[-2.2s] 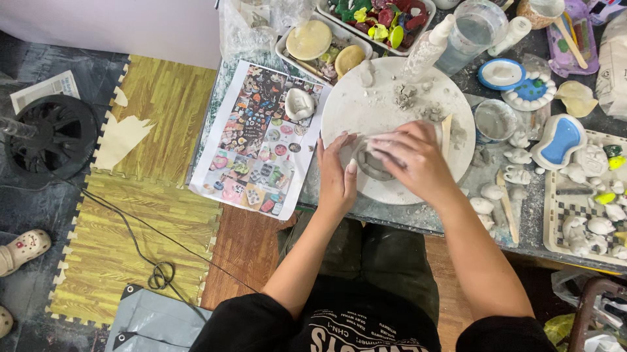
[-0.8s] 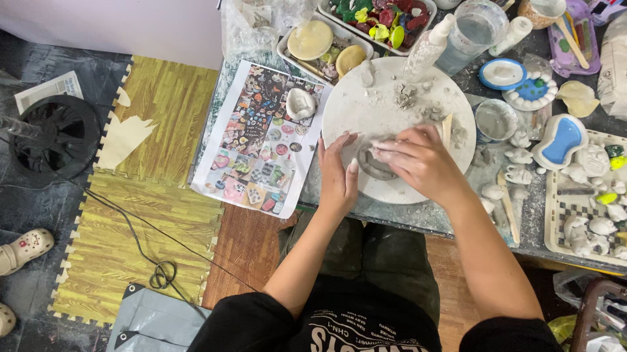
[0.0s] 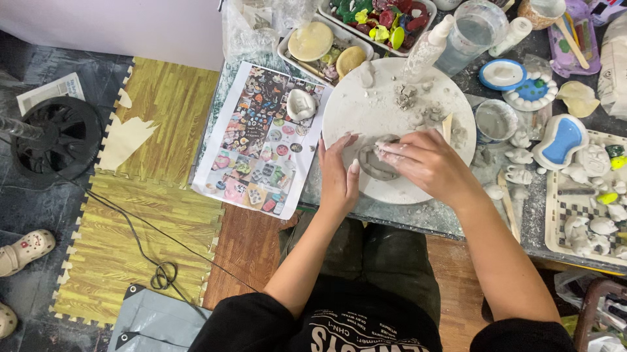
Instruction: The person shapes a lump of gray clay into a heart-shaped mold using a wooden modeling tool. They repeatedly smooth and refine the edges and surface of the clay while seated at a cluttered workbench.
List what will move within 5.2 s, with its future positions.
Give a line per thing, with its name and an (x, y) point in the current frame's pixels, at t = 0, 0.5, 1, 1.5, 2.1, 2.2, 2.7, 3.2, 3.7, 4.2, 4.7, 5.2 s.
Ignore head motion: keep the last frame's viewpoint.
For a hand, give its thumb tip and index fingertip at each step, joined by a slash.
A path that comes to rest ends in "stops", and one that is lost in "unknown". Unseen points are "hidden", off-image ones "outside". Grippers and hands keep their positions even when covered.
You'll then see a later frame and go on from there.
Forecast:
wooden modeling tool: (448, 130) (448, 130) (448, 130) (448, 130) (475, 156) (498, 158) (433, 146) (444, 164) (390, 164) (385, 165) (381, 175) (388, 165)
small gray clay scrap: (384, 150) (432, 135) (455, 143) (445, 154) stops
left hand: (357, 161)/(348, 135) (356, 161)/(348, 137) (357, 160)/(349, 136) (358, 161)/(351, 138) (360, 161)/(356, 143) (359, 161)/(355, 142) (353, 158)/(354, 141) (353, 158)/(354, 140) (348, 155)/(340, 135) (349, 155)/(338, 134) (349, 155)/(339, 134) (349, 154)/(334, 131)
right hand: (395, 165)/(381, 155) (436, 149)/(433, 141) (450, 152)/(452, 133) (446, 178)/(463, 168) (479, 182)/(478, 165) (495, 179)/(498, 164) (436, 164)/(440, 153) (446, 173)/(452, 166) (389, 185)/(390, 171) (384, 188)/(381, 175) (385, 195)/(376, 181) (389, 182)/(380, 171)

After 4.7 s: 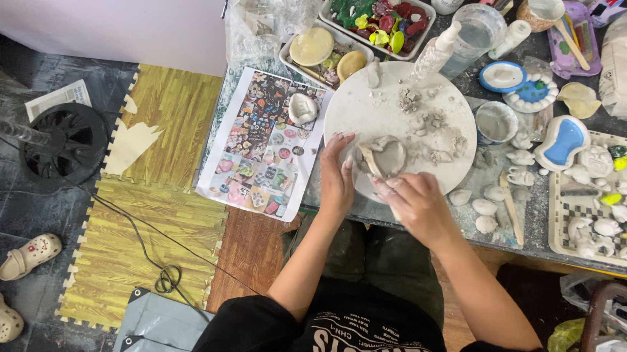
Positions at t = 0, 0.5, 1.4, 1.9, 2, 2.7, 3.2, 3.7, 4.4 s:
wooden modeling tool: (379, 178) (386, 168) (346, 117) (373, 106) (379, 103) (393, 157) (399, 172) (409, 173) (405, 178)
left hand: (349, 158)/(339, 138) (348, 157)/(333, 135) (328, 140)/(318, 119) (325, 139)/(310, 119) (326, 139)/(313, 118) (340, 142)/(325, 120) (351, 157)/(334, 137) stops
right hand: (384, 197)/(376, 183) (388, 184)/(379, 174) (349, 124)/(348, 111) (356, 134)/(353, 134) (377, 111)/(375, 107) (394, 161)/(396, 154) (408, 176)/(403, 176) (408, 179)/(406, 178) (404, 183)/(404, 182)

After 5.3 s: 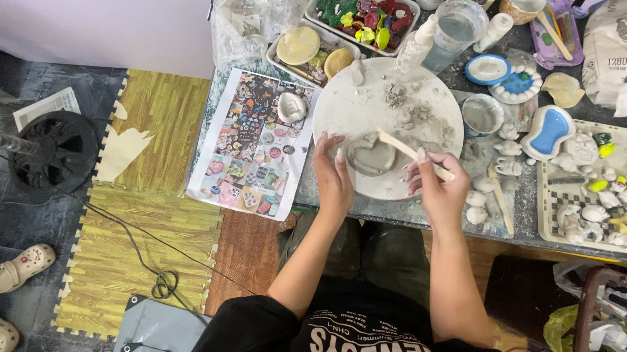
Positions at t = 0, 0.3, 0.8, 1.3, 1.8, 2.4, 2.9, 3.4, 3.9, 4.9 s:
wooden modeling tool: (415, 156) (415, 158) (415, 157) (415, 155) (443, 143) (414, 140) (416, 163) (423, 150) (415, 172) (414, 190)
left hand: (340, 154)/(325, 135) (341, 154)/(326, 135) (340, 154)/(326, 135) (339, 154)/(326, 134) (363, 154)/(357, 129) (363, 162)/(357, 127) (367, 162)/(353, 117) (364, 159)/(353, 120) (358, 151)/(351, 118) (360, 150)/(352, 120)
right hand: (418, 158)/(412, 158) (417, 160)/(413, 161) (416, 161)/(412, 160) (419, 161)/(414, 159) (451, 144)/(450, 142) (421, 146)/(415, 137) (418, 162)/(414, 160) (424, 154)/(422, 146) (411, 176)/(418, 172) (417, 194)/(423, 195)

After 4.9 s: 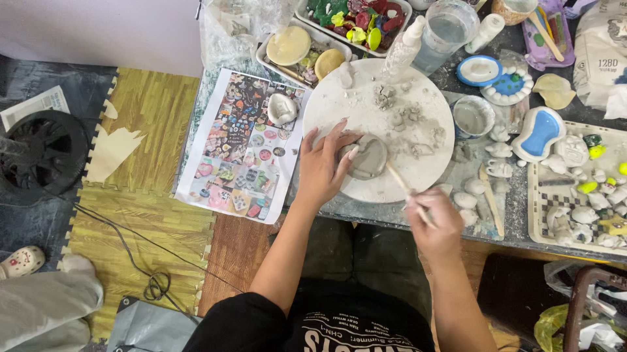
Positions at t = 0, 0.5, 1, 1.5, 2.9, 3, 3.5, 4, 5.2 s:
wooden modeling tool: (409, 193) (413, 184) (419, 151) (410, 182) (414, 174) (407, 182) (440, 176) (416, 193) (411, 195)
left hand: (354, 152)/(345, 122) (351, 152)/(346, 122) (347, 147)/(345, 113) (344, 142)/(342, 110) (363, 144)/(363, 115) (364, 143)/(364, 115) (345, 135)/(350, 107) (352, 139)/(352, 114) (341, 141)/(349, 114)
right hand: (412, 196)/(418, 198) (418, 191)/(420, 190) (430, 164)/(427, 153) (410, 199)/(413, 194) (416, 178)/(412, 180) (409, 186)/(406, 183) (443, 192)/(439, 180) (420, 200)/(411, 189) (425, 205)/(419, 192)

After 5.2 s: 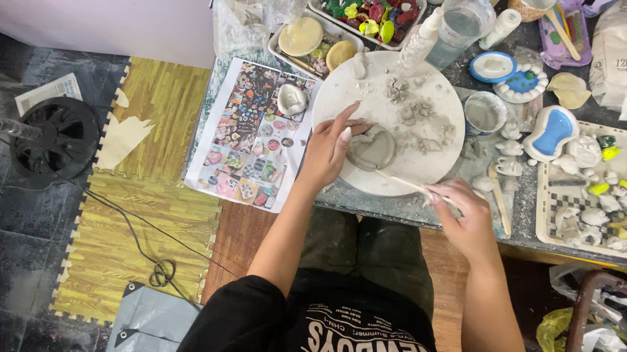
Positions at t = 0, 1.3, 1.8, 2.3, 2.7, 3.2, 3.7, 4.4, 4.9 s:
wooden modeling tool: (416, 188) (396, 180) (411, 183) (411, 179) (420, 190) (431, 167) (426, 166) (421, 167) (424, 171)
heart-shaped gray clay dish: (371, 148) (386, 151) (388, 149) (388, 144) (391, 149) stops
left hand: (349, 130)/(358, 104) (371, 185)/(350, 132) (375, 182)/(348, 131) (377, 179)/(347, 132) (377, 182)/(352, 128) (374, 175)/(380, 114) (375, 177)/(382, 116) (379, 176)/(385, 116) (382, 179)/(385, 114)
right hand: (431, 198)/(425, 185) (401, 184)/(403, 185) (415, 184)/(414, 187) (412, 185)/(415, 184) (423, 193)/(423, 190) (435, 171)/(432, 164) (433, 169)/(429, 167) (428, 171)/(423, 169) (431, 171)/(429, 169)

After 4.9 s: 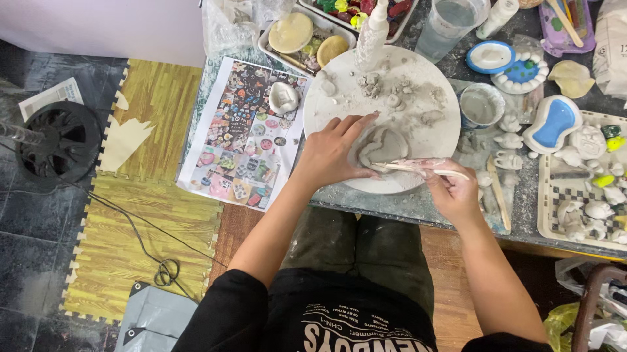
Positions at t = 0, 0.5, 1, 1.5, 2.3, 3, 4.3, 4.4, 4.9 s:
wooden modeling tool: (419, 169) (428, 160) (419, 151) (418, 146) (416, 144) (422, 142) (515, 180) (514, 192) (484, 171)
right hand: (427, 169)/(424, 167) (431, 159)/(429, 159) (424, 146)/(425, 150) (422, 142)/(425, 144) (420, 139)/(422, 141) (428, 133)/(428, 138) (531, 158)/(551, 138) (550, 159)/(558, 138) (481, 149)/(448, 140)

